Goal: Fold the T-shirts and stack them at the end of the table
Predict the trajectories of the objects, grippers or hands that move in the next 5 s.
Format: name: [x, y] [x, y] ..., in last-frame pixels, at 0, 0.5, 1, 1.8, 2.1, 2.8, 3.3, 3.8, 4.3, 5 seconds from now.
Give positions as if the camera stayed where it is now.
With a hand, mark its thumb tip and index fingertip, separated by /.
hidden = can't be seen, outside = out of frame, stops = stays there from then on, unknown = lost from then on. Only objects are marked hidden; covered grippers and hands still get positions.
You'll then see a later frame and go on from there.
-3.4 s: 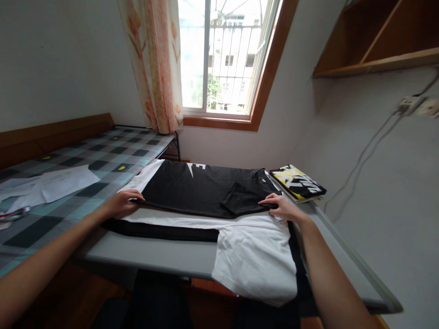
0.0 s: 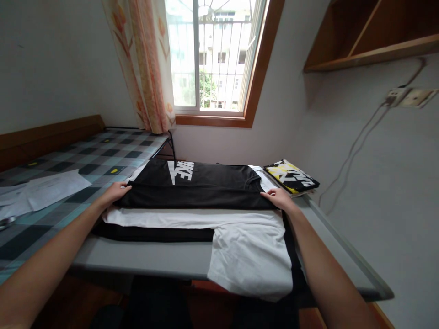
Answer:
left hand: [133, 187]/[132, 189] [132, 186]/[129, 188] [133, 188]/[131, 190] [138, 188]/[136, 187] [139, 188]/[139, 186] [135, 189]/[134, 183] [150, 180]/[150, 177] [175, 183]/[172, 185] [175, 183]/[173, 183] [180, 191]/[179, 183]
right hand: [260, 194]/[266, 200] [265, 196]/[268, 201] [264, 199]/[269, 202] [262, 192]/[264, 196] [263, 192]/[264, 197] [265, 201]/[275, 207] [261, 193]/[263, 196] [262, 195]/[263, 197] [263, 197]/[265, 199] [264, 198]/[266, 201]

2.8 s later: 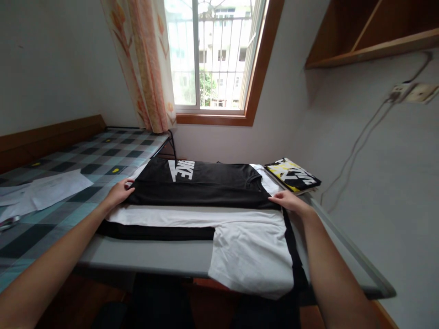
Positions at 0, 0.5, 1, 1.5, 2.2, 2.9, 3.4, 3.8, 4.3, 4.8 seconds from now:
left hand: [136, 188]/[135, 182] [151, 180]/[151, 177] [176, 182]/[173, 184] [176, 182]/[174, 182] [181, 190]/[180, 182] [137, 193]/[133, 186] [139, 191]/[136, 185] [217, 201]/[222, 195] [207, 202]/[211, 190] [147, 194]/[151, 185]
right hand: [266, 199]/[276, 206] [262, 192]/[263, 194] [263, 193]/[264, 196] [264, 195]/[266, 198] [265, 197]/[267, 199] [265, 193]/[265, 195] [265, 193]/[265, 195] [262, 184]/[264, 183] [242, 200]/[241, 188] [247, 197]/[249, 187]

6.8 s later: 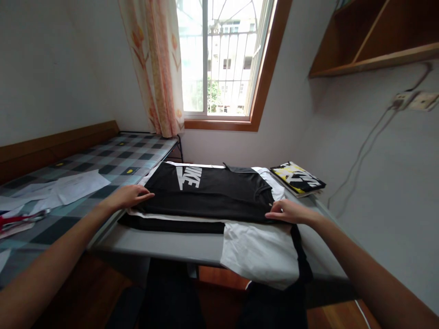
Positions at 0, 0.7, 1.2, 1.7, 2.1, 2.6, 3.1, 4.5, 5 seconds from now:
left hand: [154, 197]/[151, 199] [198, 191]/[200, 189] [199, 191]/[201, 188] [199, 191]/[201, 188] [199, 191]/[201, 188] [199, 191]/[200, 190] [223, 174]/[224, 171] [243, 188]/[243, 180] [242, 185]/[242, 179]
right hand: [266, 215]/[272, 219] [251, 171]/[250, 172] [244, 166]/[247, 166] [243, 160]/[242, 161] [248, 183]/[242, 178] [246, 189]/[242, 188] [258, 178]/[260, 173] [250, 183]/[249, 181] [247, 183]/[247, 177]

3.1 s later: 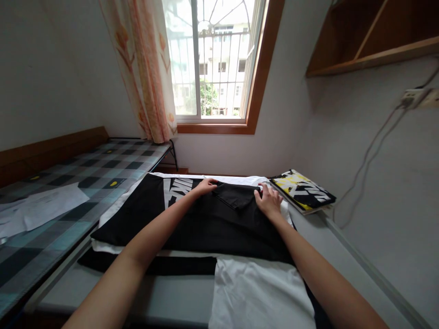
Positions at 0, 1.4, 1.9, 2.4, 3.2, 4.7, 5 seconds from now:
left hand: [216, 187]/[218, 183] [239, 204]/[239, 194] [238, 201]/[238, 192] [237, 197]/[235, 188] [164, 183]/[162, 177] [125, 206]/[131, 205] [134, 207]/[145, 200]
right hand: [256, 191]/[258, 185] [247, 197]/[247, 194] [244, 198]/[244, 190] [241, 201]/[240, 192] [242, 201]/[241, 191] [256, 205]/[254, 205] [256, 206]/[252, 204]

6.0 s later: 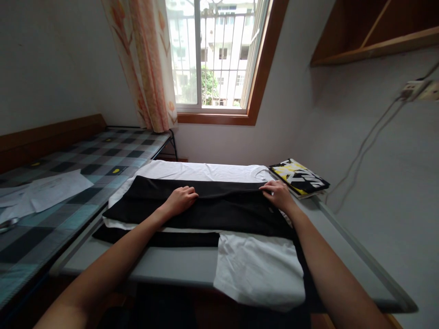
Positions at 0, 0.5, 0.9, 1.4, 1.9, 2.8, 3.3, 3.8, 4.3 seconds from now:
left hand: [194, 198]/[197, 198] [143, 198]/[152, 197] [132, 198]/[139, 196] [130, 198]/[136, 196] [139, 204]/[150, 201] [216, 201]/[221, 201] [220, 207]/[222, 206] [217, 205]/[221, 193] [220, 203]/[223, 196]
right hand: [263, 191]/[259, 190] [256, 193]/[254, 191] [237, 197]/[232, 194] [221, 193]/[219, 195] [242, 199]/[232, 194] [269, 196]/[265, 196] [270, 193]/[265, 195] [240, 199]/[237, 189] [273, 204]/[274, 207]

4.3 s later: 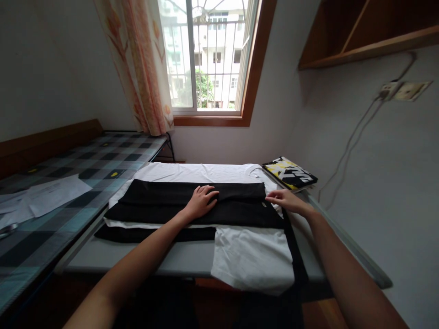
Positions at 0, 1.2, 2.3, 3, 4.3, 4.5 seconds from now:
left hand: [216, 201]/[219, 194] [213, 204]/[219, 200] [141, 208]/[143, 207] [141, 208]/[143, 207] [134, 187]/[131, 189] [134, 187]/[131, 189]
right hand: [265, 199]/[267, 202] [265, 199]/[262, 195] [259, 203]/[264, 207] [256, 199]/[256, 198] [257, 206]/[261, 208] [256, 206]/[262, 208]

